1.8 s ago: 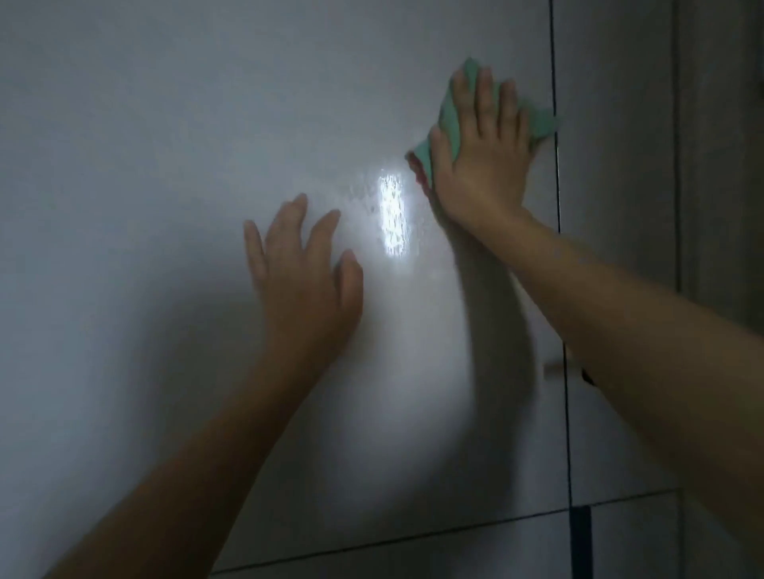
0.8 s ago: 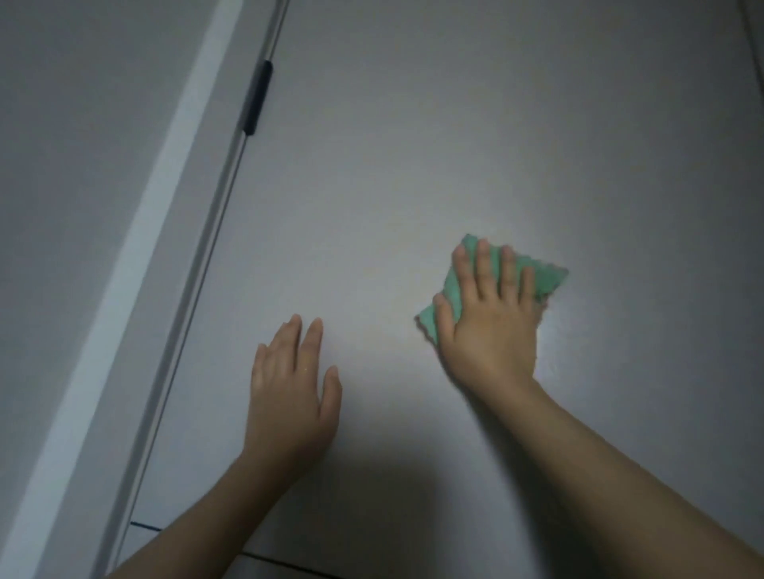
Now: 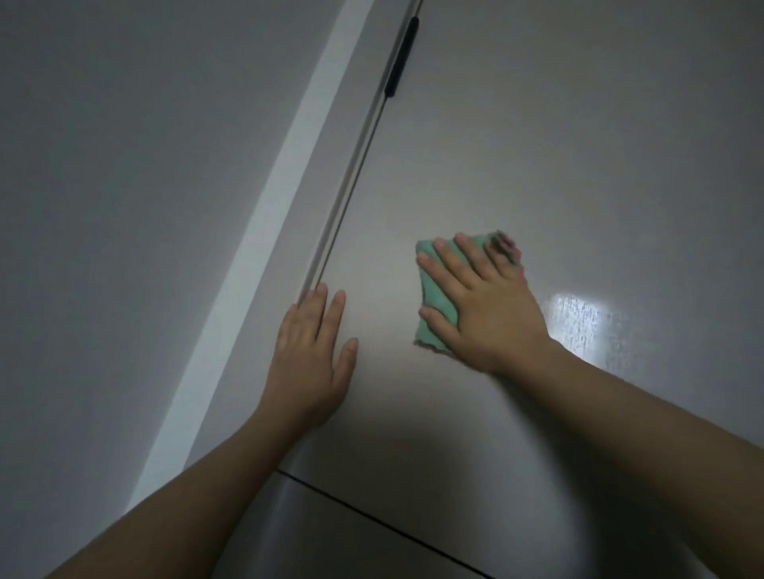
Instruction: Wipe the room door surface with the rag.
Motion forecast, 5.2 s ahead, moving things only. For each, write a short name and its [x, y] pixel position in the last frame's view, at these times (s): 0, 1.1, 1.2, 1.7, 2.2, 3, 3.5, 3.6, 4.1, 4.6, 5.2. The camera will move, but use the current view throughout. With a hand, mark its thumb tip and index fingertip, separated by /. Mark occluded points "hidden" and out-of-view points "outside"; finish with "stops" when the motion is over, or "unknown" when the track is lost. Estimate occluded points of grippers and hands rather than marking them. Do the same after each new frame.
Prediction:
green and pink rag: [463, 284] [729, 376] [728, 411] outside outside outside outside outside outside outside outside
left hand: [352, 333]/[337, 293] [569, 358]/[536, 309] [557, 359]/[530, 310] [570, 368]/[534, 315] [640, 385]/[592, 334] [730, 440]/[695, 375] [730, 445]/[694, 377] [725, 442]/[694, 376] [734, 454]/[692, 388] outside outside
right hand: [428, 304]/[431, 256] [663, 380]/[691, 318] [676, 432]/[665, 360] outside outside outside outside outside outside outside outside

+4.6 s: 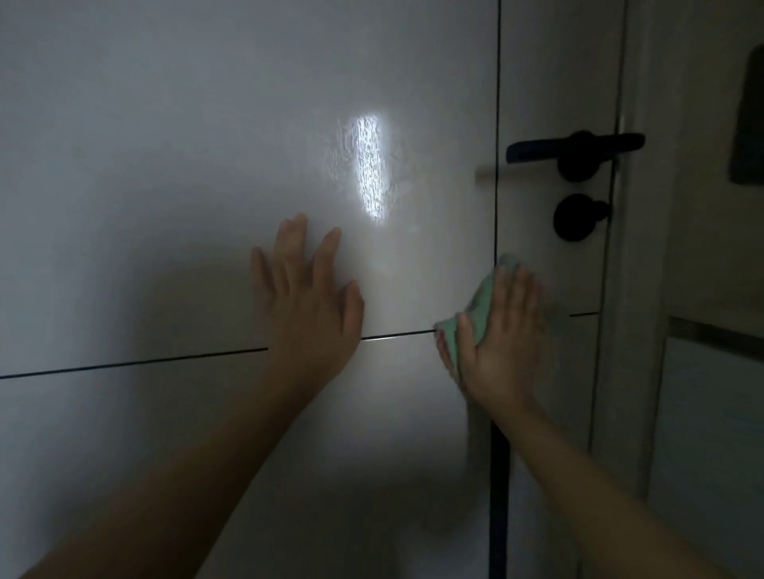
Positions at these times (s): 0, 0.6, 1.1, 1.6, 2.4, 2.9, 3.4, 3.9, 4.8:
green and pink rag: [492, 322] [556, 333] [478, 360] [374, 413] [236, 370] [108, 404] [51, 461] [127, 517] outside
left hand: [347, 281]/[327, 232] [363, 294]/[345, 251] [334, 359]/[317, 313] [301, 414]/[274, 367] [122, 529]/[94, 491] outside/[54, 544] outside outside outside
right hand: [462, 311]/[502, 267] [538, 305]/[582, 287] [451, 350]/[489, 311] [335, 436]/[337, 381] [204, 391]/[193, 333] [76, 431]/[43, 374] [25, 502]/outside [113, 551]/[67, 509] outside

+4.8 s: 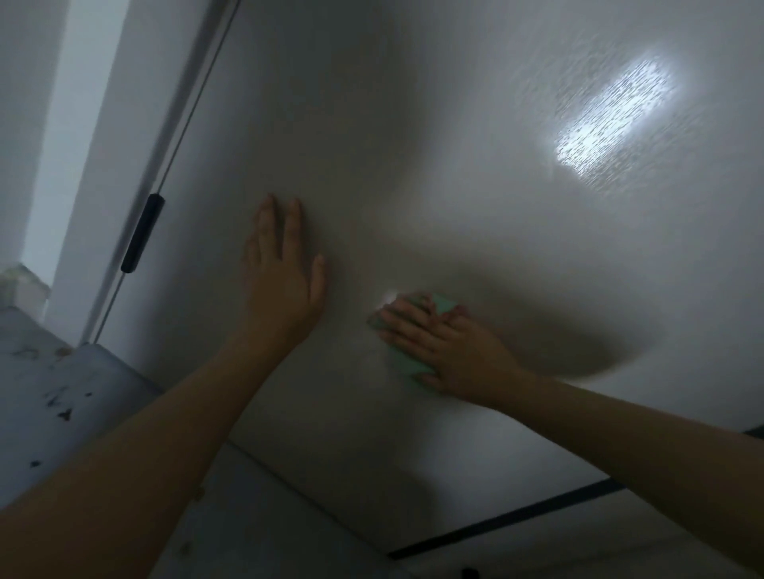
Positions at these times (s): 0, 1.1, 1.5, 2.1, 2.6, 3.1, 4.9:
green and pink rag: [418, 337] [313, 315] [253, 272] [220, 279] [260, 353] [314, 415] hidden
left hand: [321, 252]/[289, 201] [230, 307]/[196, 265] [215, 305]/[181, 270] [151, 316]/[135, 267] [202, 324]/[176, 280] [245, 326]/[197, 307] [335, 409]/[282, 388]
right hand: [417, 366]/[387, 320] [307, 347]/[284, 303] [259, 312]/[232, 261] [219, 317]/[196, 275] [270, 386]/[244, 357] [320, 438]/[292, 420] unknown

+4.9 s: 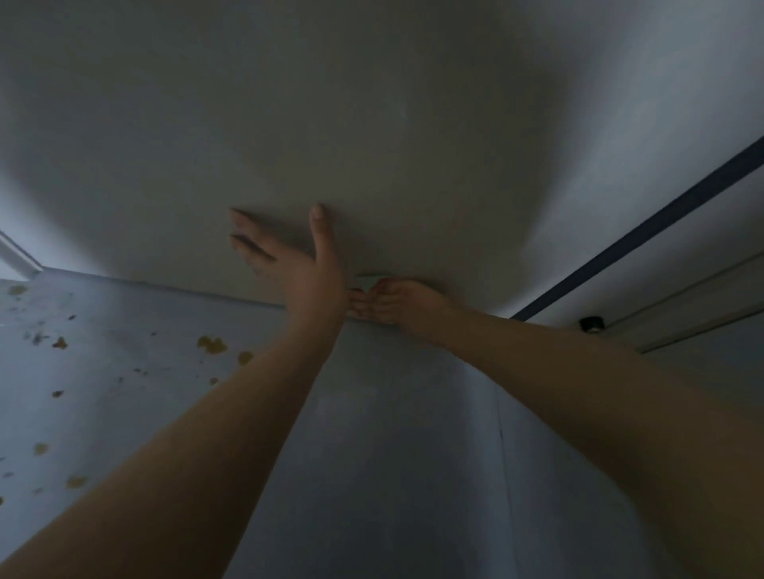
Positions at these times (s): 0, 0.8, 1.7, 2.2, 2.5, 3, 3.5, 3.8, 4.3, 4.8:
green and pink rag: hidden [538, 190] outside outside outside outside [677, 238] [567, 301] [522, 302] hidden
left hand: [315, 205]/[235, 212] [371, 176]/[302, 203] outside unknown

